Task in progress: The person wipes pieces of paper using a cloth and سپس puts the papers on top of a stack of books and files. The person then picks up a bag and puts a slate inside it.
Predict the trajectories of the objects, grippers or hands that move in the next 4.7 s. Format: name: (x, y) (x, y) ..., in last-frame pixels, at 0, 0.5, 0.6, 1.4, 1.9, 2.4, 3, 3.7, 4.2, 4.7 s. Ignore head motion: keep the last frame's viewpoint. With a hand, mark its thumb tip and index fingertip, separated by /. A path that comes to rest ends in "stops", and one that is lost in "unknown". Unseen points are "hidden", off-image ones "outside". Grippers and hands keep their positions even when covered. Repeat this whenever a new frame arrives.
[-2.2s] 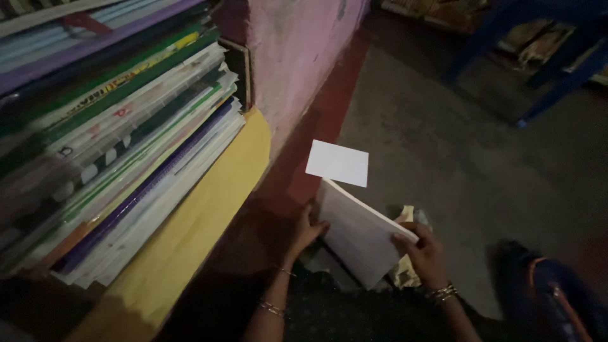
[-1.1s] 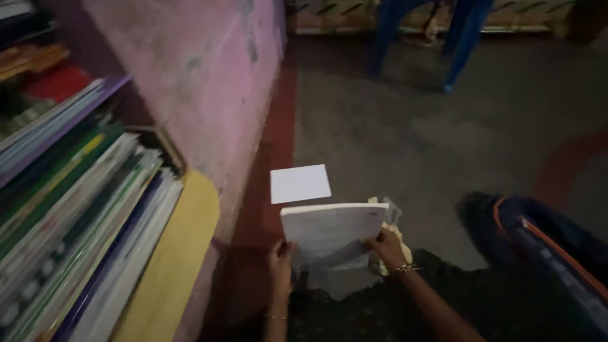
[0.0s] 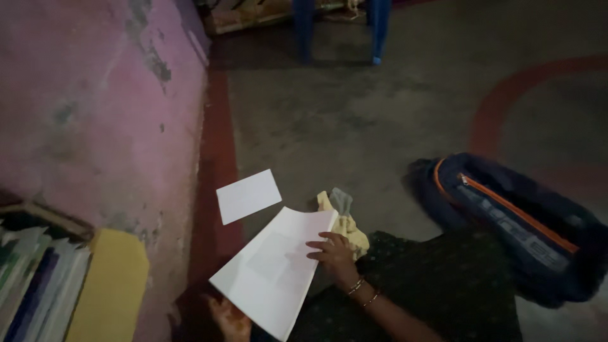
stack of printed white papers: (276, 269) (282, 259) (292, 255) (319, 247) (326, 253) (291, 261) (301, 256) (302, 242) (303, 243) (296, 248)
yellow and grey cloth: (342, 220) (342, 220) (342, 220) (342, 220) (342, 220) (342, 220) (343, 221) (298, 256) (304, 244) (334, 233)
left hand: (208, 293)/(227, 276) (255, 287)/(242, 279) (271, 287)/(258, 277) (315, 296)/(315, 267) (329, 303)/(301, 273) (270, 287)/(259, 276) (283, 283)/(276, 272) (291, 277)/(286, 272) (304, 285)/(283, 275) (296, 289)/(280, 278)
right hand: (318, 255)/(312, 253) (322, 245)/(329, 236) (325, 240)/(336, 238) (331, 235)/(320, 244) (324, 249)/(319, 254) (290, 309)/(283, 301) (333, 239)/(337, 225) (309, 291)/(291, 274) (306, 274)/(298, 251) (327, 251)/(322, 237)

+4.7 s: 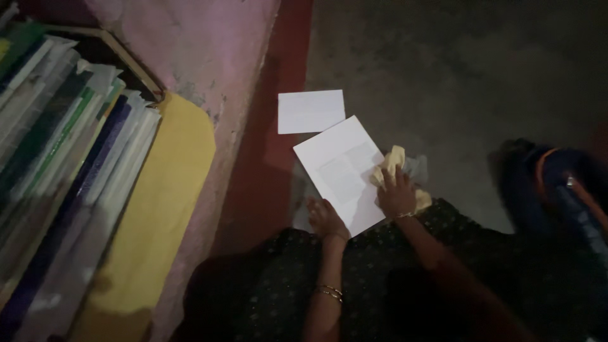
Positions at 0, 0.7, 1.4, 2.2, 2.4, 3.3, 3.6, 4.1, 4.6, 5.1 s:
stack of printed white papers: (348, 176) (352, 176) (349, 180) (351, 174) (352, 173) (358, 179) (358, 184) (368, 184) (368, 181) (373, 181)
yellow and grey cloth: (399, 176) (340, 151) (330, 136) (425, 168) (417, 180) (442, 191) (396, 188) (392, 180) (359, 197) (343, 176)
left hand: (335, 213)/(322, 197) (328, 207)/(321, 197) (329, 211)/(319, 199) (341, 227)/(322, 196) (340, 223)/(323, 195) (300, 203)/(293, 201) (321, 212)/(315, 201) (323, 218)/(315, 200) (315, 204)/(314, 198) (319, 206)/(313, 201)
right hand: (380, 190)/(381, 175) (332, 167)/(332, 149) (336, 163)/(323, 160) (395, 187)/(398, 163) (395, 192)/(413, 162) (420, 206)/(402, 194) (382, 205)/(376, 176) (368, 196)/(358, 175) (340, 222)/(324, 197) (320, 192)/(309, 174)

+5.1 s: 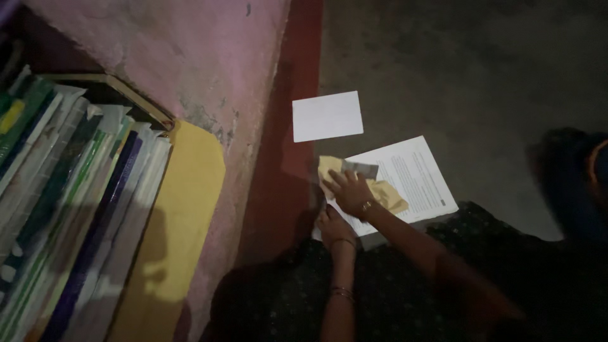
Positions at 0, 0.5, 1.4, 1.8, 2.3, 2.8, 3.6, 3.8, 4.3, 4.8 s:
stack of printed white papers: (391, 184) (386, 185) (386, 182) (376, 182) (387, 185) (378, 183) (375, 177) (378, 185) (369, 185) outside
yellow and grey cloth: (359, 182) (368, 187) (381, 204) (466, 182) (397, 199) (486, 184) stops
left hand: (336, 212)/(329, 207) (331, 205)/(326, 209) (341, 213)/(330, 207) (344, 217)/(323, 202) (347, 220)/(322, 206) (341, 215)/(326, 212) (324, 197)/(318, 193) (320, 197)/(320, 194) (314, 212)/(306, 199) outside
right hand: (336, 198)/(325, 180) (343, 204)/(331, 185) (350, 226)/(336, 203) (435, 187)/(434, 159) (379, 221)/(363, 202) (424, 181)/(435, 164) (431, 175)/(434, 172) (439, 184)/(438, 175) (431, 179)/(427, 176) (341, 24)/outside

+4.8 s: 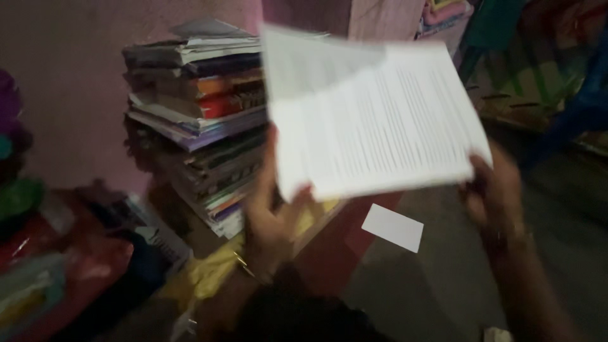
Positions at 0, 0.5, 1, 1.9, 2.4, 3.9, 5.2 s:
stack of printed white papers: (372, 122) (231, 26) (252, 40) hidden hidden hidden hidden
small folded white paper: (392, 227) (392, 227) (392, 227) (392, 227) (392, 227) (397, 275) (398, 278)
yellow and grey cloth: (496, 334) (496, 334) (496, 334) (496, 334) (496, 334) (496, 334) (533, 339)
left hand: (306, 189)/(275, 140) (140, 10)/outside (185, 32)/(166, 37) (342, 212)/(352, 196) (401, 298)/(397, 296) (376, 295)/(366, 287) (376, 283)/(370, 277)
right hand: (473, 154)/(465, 141) outside/(319, 1) (321, 15)/(328, 19) (337, 187)/(341, 159) (424, 279)/(428, 272) (410, 329)/(413, 302) (487, 335)/(518, 325)

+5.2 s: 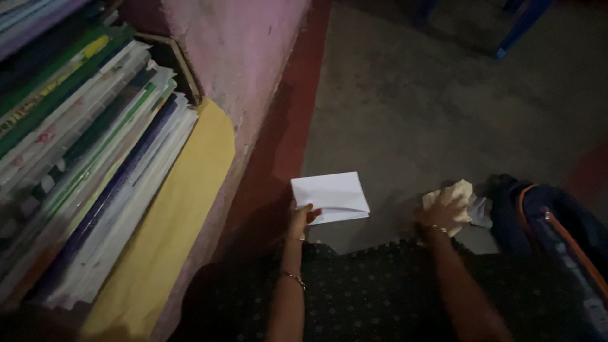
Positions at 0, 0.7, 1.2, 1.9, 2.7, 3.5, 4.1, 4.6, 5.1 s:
small folded white paper: (330, 197) (361, 213) (355, 210) (365, 203) (357, 206) stops
yellow and grey cloth: (454, 206) (346, 210) (416, 204) (412, 211) (354, 215) (357, 206) (361, 210) (382, 192) (413, 201)
left hand: (310, 207)/(303, 200) (331, 217)/(331, 210) (319, 215)/(317, 207) (337, 210)/(337, 213) (332, 211)/(322, 206) (332, 212)/(318, 203) (337, 221)/(333, 223) (334, 222)/(330, 225) (318, 214)/(322, 213)
right hand: (415, 210)/(438, 191) (339, 239)/(332, 216) (401, 212)/(409, 190) (409, 203)/(418, 196) (350, 241)/(343, 221) (356, 223)/(348, 216) (362, 211)/(361, 197) (382, 204)/(374, 188) (395, 197)/(406, 184)

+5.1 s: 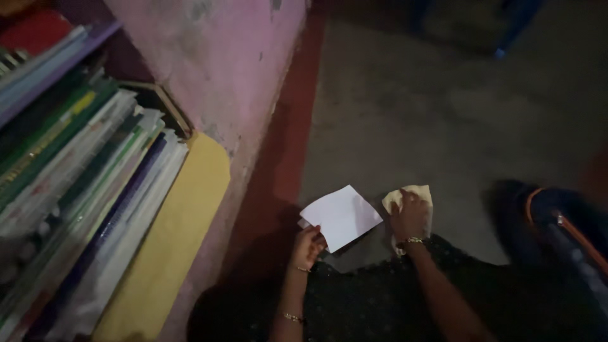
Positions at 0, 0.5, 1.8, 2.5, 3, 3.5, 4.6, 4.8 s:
small folded white paper: (341, 218) (359, 203) (326, 185) outside outside hidden hidden hidden
yellow and grey cloth: (409, 209) (421, 224) stops
navy backpack with orange zipper: (557, 239) (557, 239) (557, 239) (557, 239) (557, 239) (557, 239) outside (496, 150)
left hand: (317, 229)/(321, 227) (330, 233)/(329, 228) (297, 216)/(276, 193) unknown
right hand: (392, 205)/(403, 191) (372, 202)/(374, 205) (355, 197)/(346, 196) (394, 203)/(380, 194) (429, 209)/(414, 204) (491, 216)/(478, 208) (599, 213)/(604, 210) (542, 184)/(552, 192)

